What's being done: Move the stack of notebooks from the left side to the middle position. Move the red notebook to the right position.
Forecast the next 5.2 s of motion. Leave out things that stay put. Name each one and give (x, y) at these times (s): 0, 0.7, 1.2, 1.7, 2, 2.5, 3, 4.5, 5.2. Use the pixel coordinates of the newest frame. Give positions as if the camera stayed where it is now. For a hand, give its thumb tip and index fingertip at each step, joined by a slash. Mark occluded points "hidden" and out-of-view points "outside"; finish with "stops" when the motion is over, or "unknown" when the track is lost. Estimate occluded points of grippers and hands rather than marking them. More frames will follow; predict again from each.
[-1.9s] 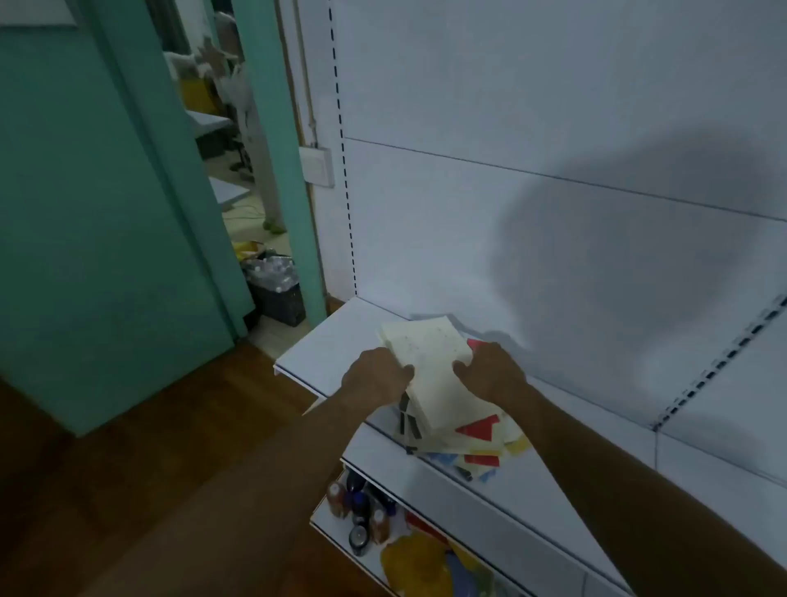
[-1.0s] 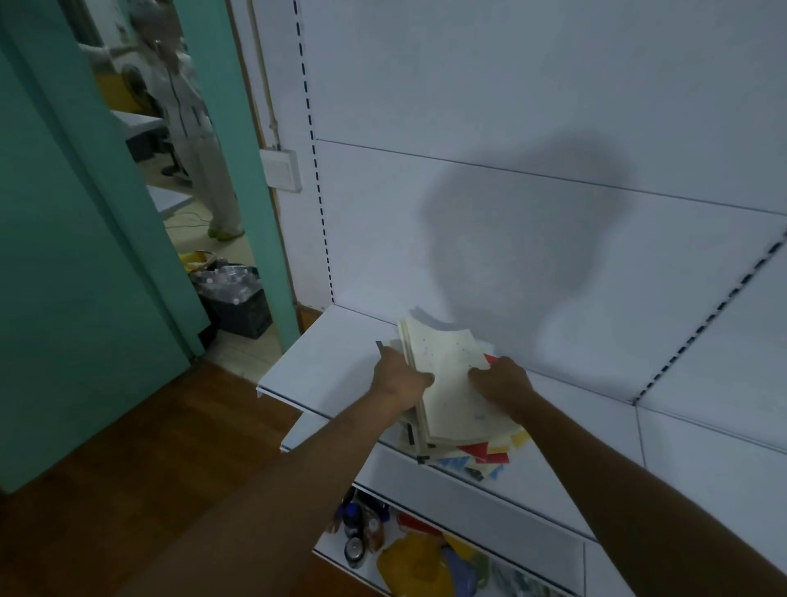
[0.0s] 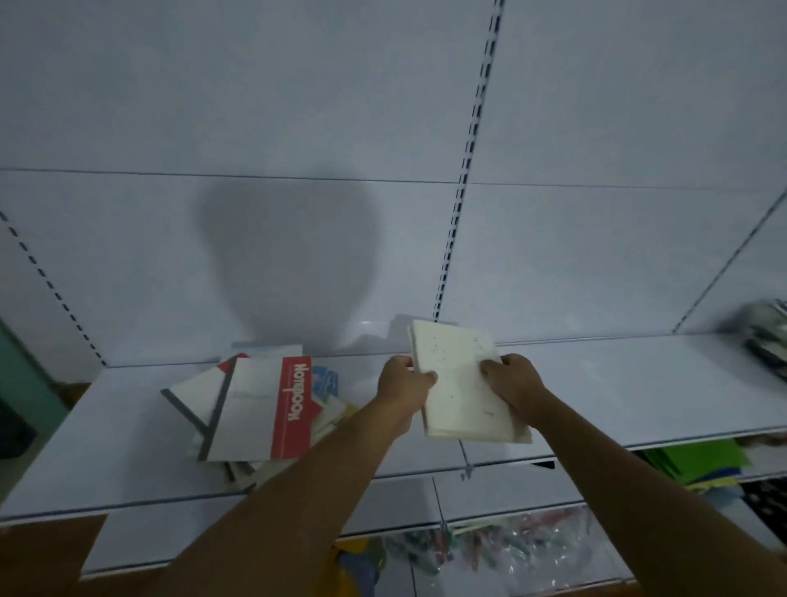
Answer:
stack of cream notebooks: (465, 382) (439, 391) (432, 386) stops
red and white notebook: (261, 407) (261, 407) (261, 407) (261, 407) (268, 403) (257, 407) (247, 382) (512, 386) (501, 387)
left hand: (433, 374)/(420, 365) (417, 390)/(404, 380) (422, 382)/(399, 380) (330, 344)/(311, 342) (236, 404)/(188, 409) (228, 423)/(197, 424) (218, 379)/(201, 381) (514, 380)/(502, 373) (490, 369)/(484, 364)
right hand: (485, 364)/(485, 374) (460, 378)/(460, 373) (449, 375)/(456, 361) (364, 346)/(369, 359) (299, 385)/(307, 399) (277, 385)/(292, 383) (261, 353)/(274, 371) (539, 367)/(535, 372) (514, 354)/(511, 352)

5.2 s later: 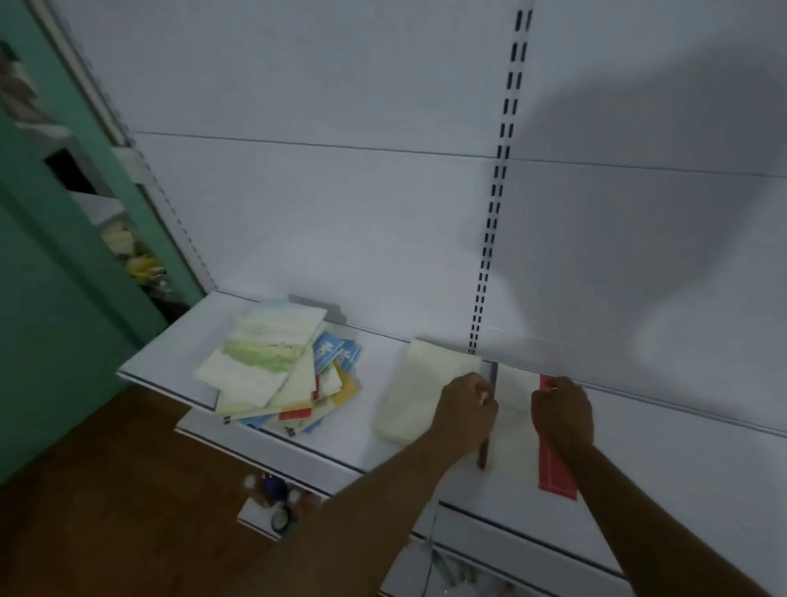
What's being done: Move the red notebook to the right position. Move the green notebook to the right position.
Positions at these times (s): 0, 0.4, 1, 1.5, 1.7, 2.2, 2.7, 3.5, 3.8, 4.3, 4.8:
green landscape cover notebook: (267, 351) (267, 351) (257, 348) (279, 335) (325, 334) (595, 417) outside (642, 444) (641, 451) (626, 444) (626, 444)
left hand: (485, 401)/(485, 393) (266, 346)/(259, 337) (206, 359)/(192, 361) (228, 350)/(232, 354) (277, 360)/(280, 352) (567, 444)/(548, 401) (777, 544)/(766, 488) (613, 463)/(599, 443) (622, 472)/(602, 447) (595, 432)/(575, 422) (234, 417)/(219, 404)
right hand: (540, 394)/(543, 391) (338, 338)/(338, 353) (269, 345)/(271, 349) (293, 328)/(312, 332) (336, 326)/(348, 331) (641, 435)/(649, 408) outside (689, 448)/(689, 430) (678, 454)/(688, 448) (651, 415)/(663, 402) (296, 355)/(308, 351)

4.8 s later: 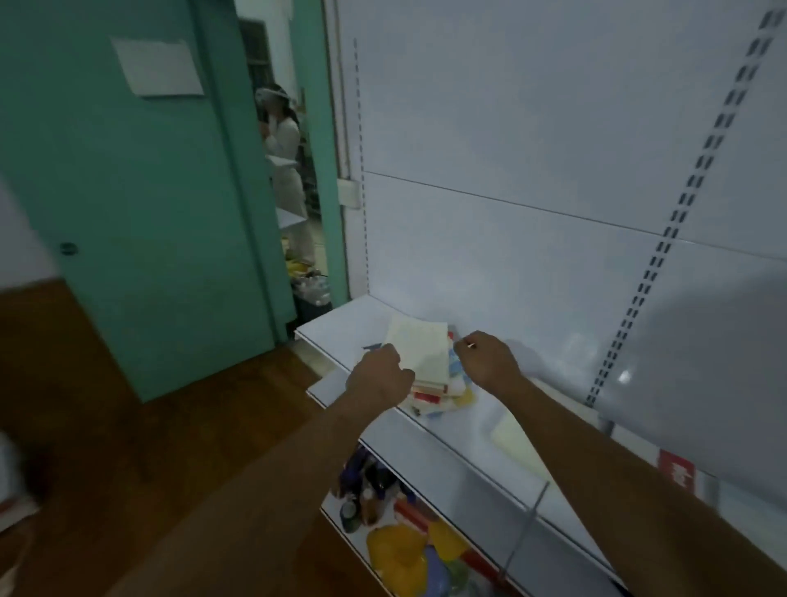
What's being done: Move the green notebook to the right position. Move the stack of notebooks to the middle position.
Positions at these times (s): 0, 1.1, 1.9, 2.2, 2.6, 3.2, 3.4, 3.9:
stack of cream notebooks: (418, 350) (408, 355) (431, 373) (414, 360) (425, 354) (529, 390) (540, 413) (536, 419)
left hand: (408, 367)/(395, 357) (381, 339)/(370, 343) (400, 356)/(396, 354) (389, 341)/(376, 340) (396, 335)/(391, 333) (501, 366)/(494, 355) (512, 388)/(500, 378) (511, 388)/(506, 376)
right hand: (457, 340)/(460, 343) (423, 339)/(426, 347) (441, 362)/(449, 374) (422, 355)/(428, 361) (427, 354)/(439, 363) (549, 390)/(556, 392) (563, 414)/(567, 414) (553, 418)/(575, 419)

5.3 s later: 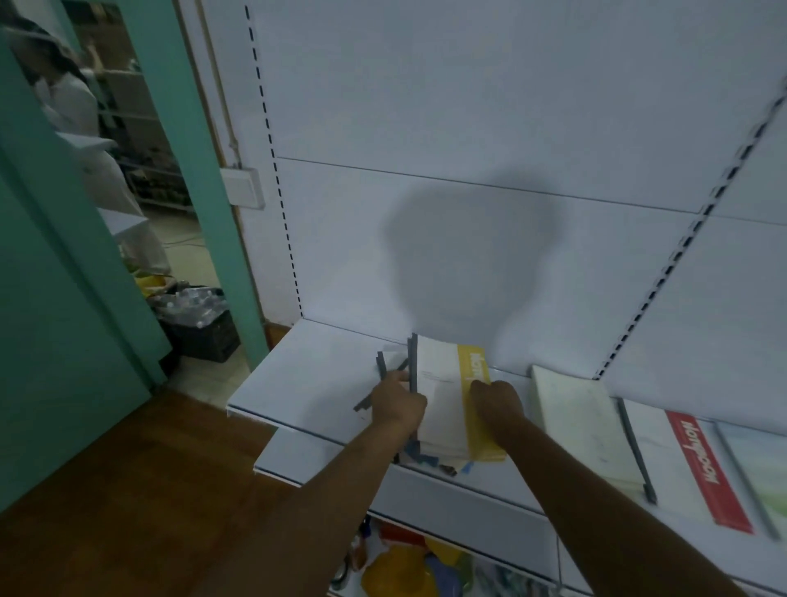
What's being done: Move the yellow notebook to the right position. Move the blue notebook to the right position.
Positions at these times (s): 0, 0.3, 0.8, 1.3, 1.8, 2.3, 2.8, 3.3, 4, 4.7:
yellow and white notebook: (453, 396) (542, 414) outside outside outside outside outside outside hidden hidden
left hand: (418, 398)/(410, 377) (516, 430)/(509, 379) outside outside outside outside outside outside outside outside
right hand: (476, 386)/(476, 396) (572, 414)/(579, 423) outside unknown

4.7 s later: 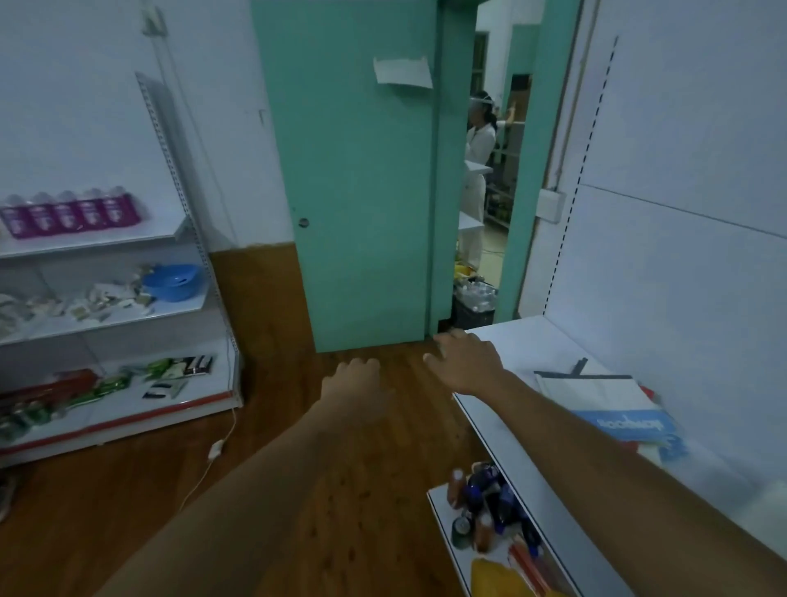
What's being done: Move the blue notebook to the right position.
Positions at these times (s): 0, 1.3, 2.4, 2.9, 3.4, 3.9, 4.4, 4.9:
blue and white notebook: (603, 406) (593, 403) outside hidden hidden hidden hidden hidden
left hand: (394, 389)/(376, 365) (569, 376)/(565, 374) (751, 450)/outside unknown
right hand: (425, 352)/(438, 337) (617, 419)/(631, 432) outside unknown

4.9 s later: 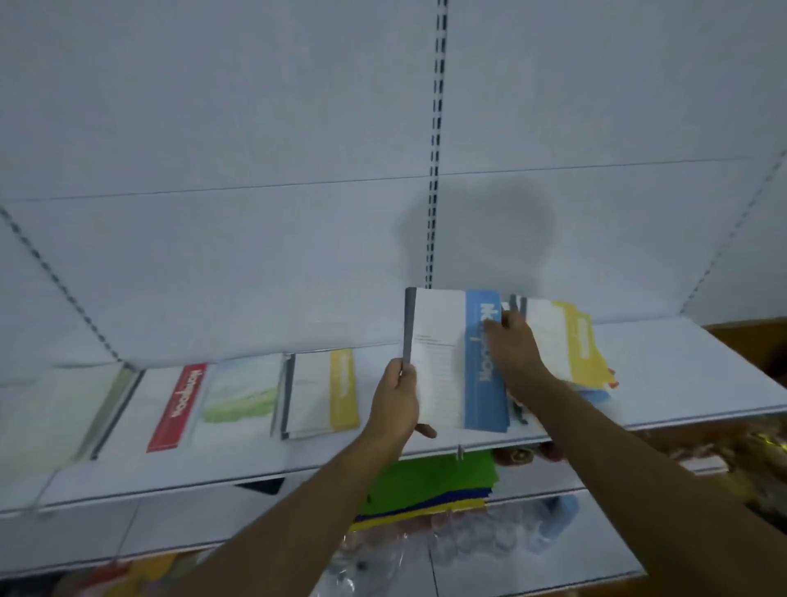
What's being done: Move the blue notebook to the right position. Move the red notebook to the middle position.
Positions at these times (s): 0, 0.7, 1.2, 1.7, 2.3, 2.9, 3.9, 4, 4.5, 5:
blue and white notebook: (455, 359) (407, 380) (404, 394) (403, 365) stops
left hand: (411, 361)/(424, 368) (376, 390)/(367, 380) (388, 390)/(366, 380) (278, 391)/(265, 389) outside outside outside outside outside outside
right hand: (486, 321)/(483, 326) (415, 353)/(416, 347) (400, 368)/(419, 365) (267, 357)/(274, 355) outside outside outside outside outside outside

